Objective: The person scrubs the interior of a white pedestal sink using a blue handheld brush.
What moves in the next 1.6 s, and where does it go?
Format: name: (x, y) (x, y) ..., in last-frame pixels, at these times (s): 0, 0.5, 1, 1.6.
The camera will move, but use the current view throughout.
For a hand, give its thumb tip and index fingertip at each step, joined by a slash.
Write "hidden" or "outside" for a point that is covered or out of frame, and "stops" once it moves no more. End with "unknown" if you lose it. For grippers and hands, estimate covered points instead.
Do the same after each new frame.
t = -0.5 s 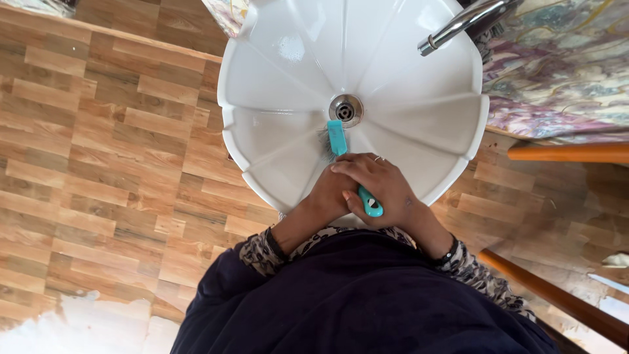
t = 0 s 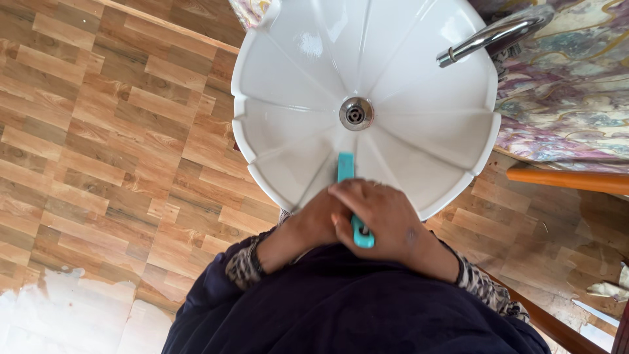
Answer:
turquoise scrub brush: (353, 200) (358, 194) (352, 172) (352, 192)
left hand: (361, 220)/(372, 203) (359, 214)/(371, 198) (365, 202)/(372, 183) (356, 201)/(363, 184)
right hand: (339, 218)/(335, 189) (337, 212)/(336, 184) (336, 204)/(331, 177) (335, 214)/(325, 194)

